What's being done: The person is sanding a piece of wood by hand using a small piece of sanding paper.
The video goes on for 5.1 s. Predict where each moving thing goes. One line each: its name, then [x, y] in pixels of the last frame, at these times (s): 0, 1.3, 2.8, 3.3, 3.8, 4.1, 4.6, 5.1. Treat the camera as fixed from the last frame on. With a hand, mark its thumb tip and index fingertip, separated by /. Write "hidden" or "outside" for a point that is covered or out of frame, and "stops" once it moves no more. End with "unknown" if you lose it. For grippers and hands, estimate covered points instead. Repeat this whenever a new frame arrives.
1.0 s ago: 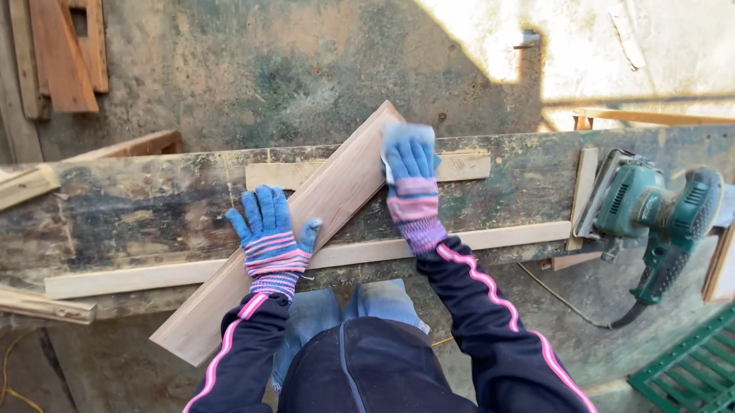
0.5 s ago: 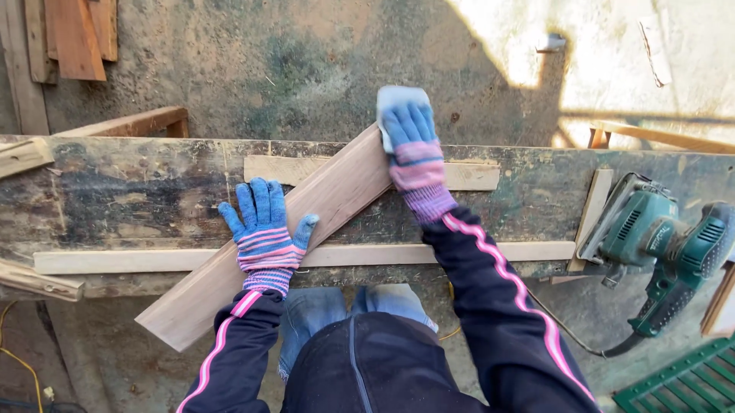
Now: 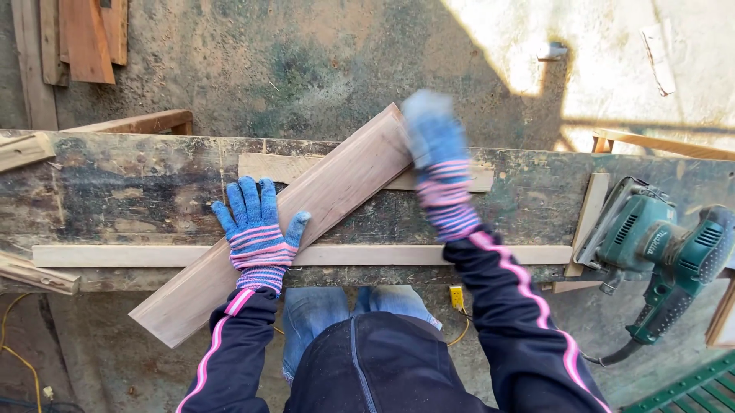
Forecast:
wide light wooden board: [279, 225] [281, 228] [301, 210] [312, 200] [312, 199] [306, 212] [307, 212] [313, 210]
small piece of sanding paper: [426, 111] [378, 157] [178, 283] [214, 268] [237, 264] [276, 249] [267, 251] [290, 215]
left hand: [308, 218]/[264, 182] [172, 293]/[94, 323] [192, 309]/[191, 285] [210, 288]/[211, 284] [213, 309]/[198, 283] [191, 309]/[187, 290] [195, 305]/[187, 304] [200, 287]/[205, 281]
right hand: [433, 153]/[433, 116] [374, 184]/[364, 161] [223, 295]/[180, 284] [262, 268]/[242, 244] [267, 287]/[226, 284] [294, 276]/[259, 276] [291, 283]/[254, 275] [298, 247]/[271, 230]

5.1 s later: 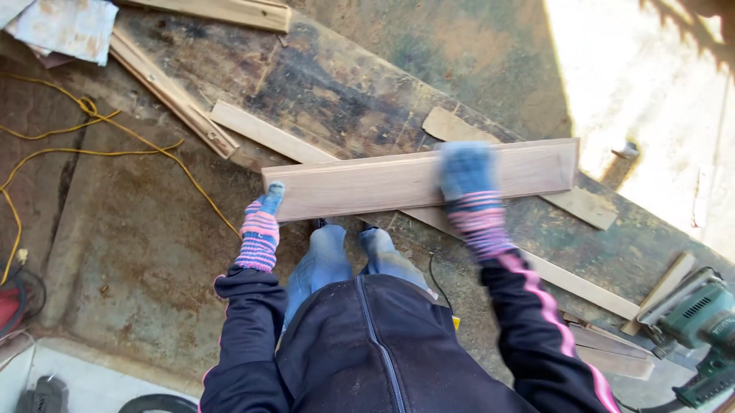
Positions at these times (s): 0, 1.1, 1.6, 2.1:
wide light wooden board: [420, 180] [401, 171] [419, 166] [432, 168]
small piece of sanding paper: [464, 157] [553, 168] [575, 150] [422, 146]
left hand: [279, 196]/[278, 195] [254, 203]/[261, 169] [278, 167]/[274, 180] [278, 199]/[278, 177]
right hand: [442, 189]/[439, 162] [514, 182]/[527, 162] [531, 163]/[551, 140] [411, 175]/[413, 148]

